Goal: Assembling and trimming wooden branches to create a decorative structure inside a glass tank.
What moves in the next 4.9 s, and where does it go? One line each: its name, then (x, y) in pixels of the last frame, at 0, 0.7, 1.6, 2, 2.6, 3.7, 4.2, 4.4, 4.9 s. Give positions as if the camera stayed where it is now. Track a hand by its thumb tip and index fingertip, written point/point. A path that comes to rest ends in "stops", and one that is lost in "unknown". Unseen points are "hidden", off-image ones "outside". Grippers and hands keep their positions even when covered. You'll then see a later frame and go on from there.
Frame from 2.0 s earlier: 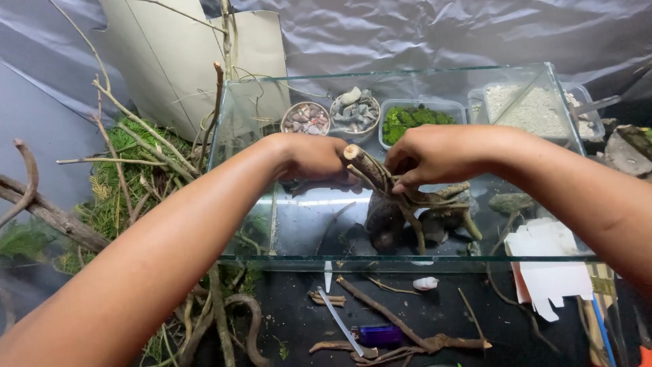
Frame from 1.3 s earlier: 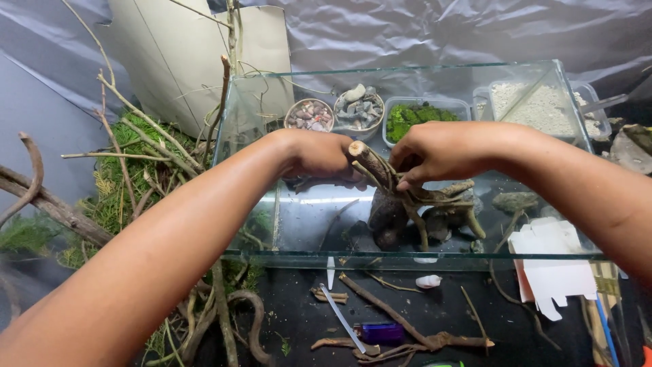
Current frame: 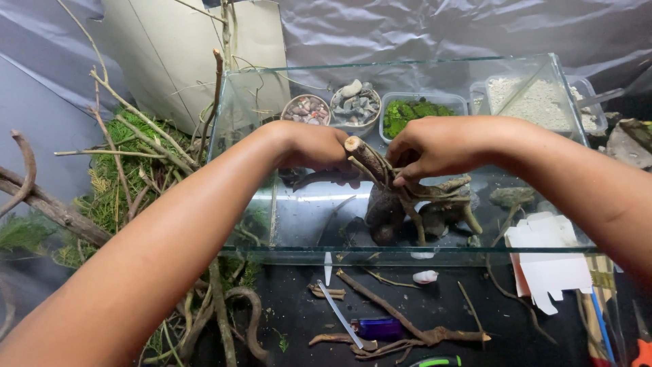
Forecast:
left hand: (356, 173)/(363, 173) (349, 186)/(355, 178) (350, 188)/(355, 179) (351, 193)/(352, 179) (346, 186)/(351, 181) (336, 179)/(360, 174) (335, 182)/(355, 175) (335, 183)/(354, 177) (343, 184)/(354, 175)
right hand: (393, 185)/(399, 181) (393, 186)/(396, 180) (397, 191)/(397, 180) (397, 189)/(395, 180) (396, 189)/(396, 179) (404, 158)/(391, 166) (405, 176)/(405, 174) (402, 176)/(403, 174) (411, 167)/(389, 163)

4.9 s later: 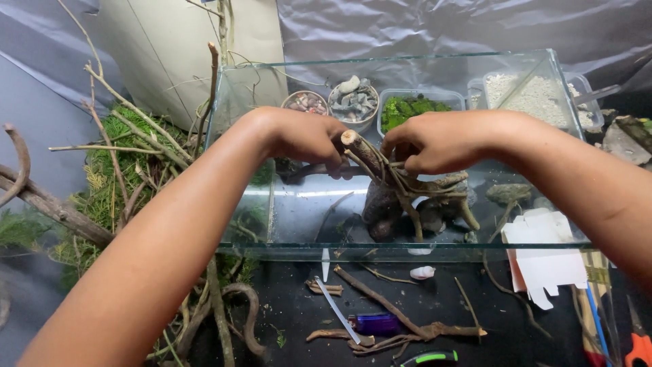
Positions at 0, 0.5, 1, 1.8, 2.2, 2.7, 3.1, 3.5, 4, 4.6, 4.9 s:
left hand: (340, 180)/(351, 171) (343, 176)/(350, 171) (339, 173)/(345, 169) (343, 179)/(343, 170) (346, 182)/(342, 171) (347, 183)/(343, 171) (350, 183)/(345, 182) (350, 181)/(346, 180) (358, 185)/(355, 183) (359, 182)/(358, 183) (360, 180)/(360, 182)
right hand: (407, 162)/(385, 158) (407, 163)/(387, 165) (405, 141)/(387, 160) (408, 143)/(383, 157) (405, 143)/(384, 158) (405, 143)/(388, 159) (394, 181)/(399, 173) (391, 186)/(401, 172) stops

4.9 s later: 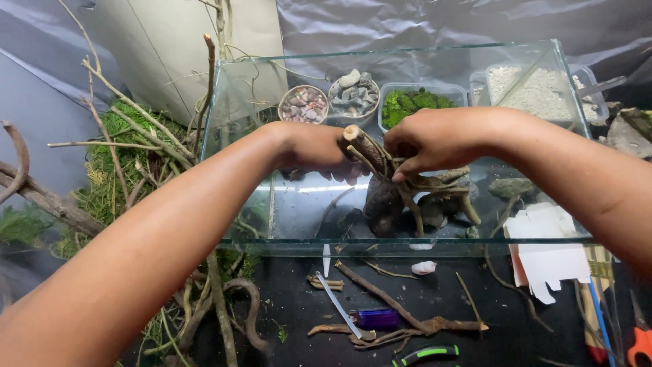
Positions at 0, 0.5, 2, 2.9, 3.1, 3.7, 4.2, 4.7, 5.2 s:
left hand: (360, 173)/(359, 175) (363, 173)/(363, 173) (358, 178)/(362, 176) (361, 174)/(365, 177) (362, 172)/(366, 176) (362, 177)/(365, 179) (352, 181)/(352, 173) (346, 176)/(355, 174) (345, 172)/(361, 176)

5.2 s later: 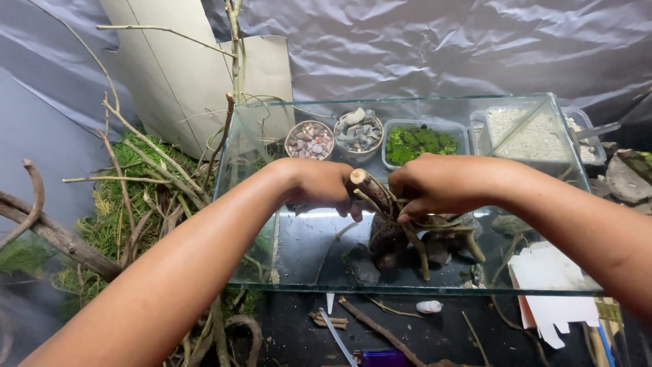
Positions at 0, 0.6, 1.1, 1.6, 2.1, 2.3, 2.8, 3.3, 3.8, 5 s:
left hand: (351, 212)/(368, 216) (354, 211)/(369, 213) (352, 217)/(361, 217) (358, 216)/(360, 214) (357, 213)/(372, 214) (358, 214)/(372, 217) (358, 214)/(370, 213) (361, 211)/(383, 190) (413, 165)/(399, 171) (400, 197)/(404, 199)

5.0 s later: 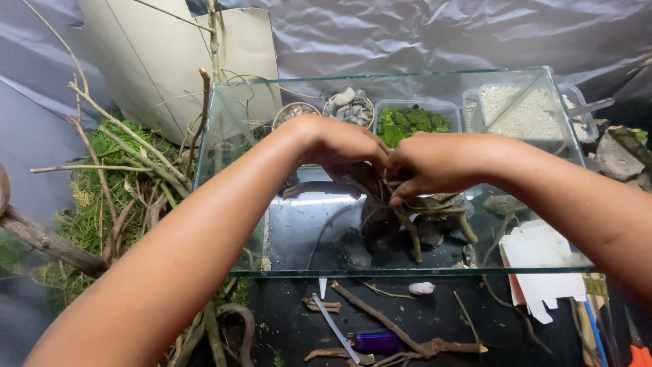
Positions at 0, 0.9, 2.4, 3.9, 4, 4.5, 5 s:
left hand: (392, 180)/(396, 181) (389, 180)/(384, 165) (389, 180)/(371, 165) stops
right hand: (392, 201)/(403, 192) (390, 203)/(404, 193) (377, 203)/(389, 206) (376, 209)/(399, 206) (375, 208)/(398, 205) (379, 210)/(380, 199) (380, 212)/(379, 200)

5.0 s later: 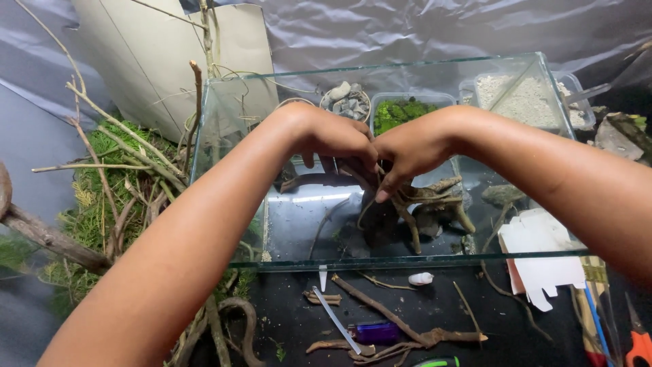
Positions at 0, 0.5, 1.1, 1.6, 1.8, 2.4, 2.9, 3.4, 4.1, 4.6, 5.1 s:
left hand: (380, 170)/(367, 152) (383, 173)/(370, 153) (383, 168)/(372, 150) (387, 160)/(383, 164) (383, 164)/(383, 158) (393, 128)/(380, 121) (375, 77)/(368, 96) (315, 160)/(331, 134) (316, 181)/(330, 152) (381, 167)/(358, 144) (378, 160)/(357, 157)
right hand: (375, 200)/(374, 190) (374, 201)/(376, 191) (376, 201)/(374, 189) (401, 197)/(397, 179) (400, 198)/(397, 181) (403, 201)/(397, 181) (381, 195)/(373, 178) (398, 203)/(383, 187) (389, 205)/(382, 186) (382, 198)/(370, 181) (378, 198)/(377, 187)

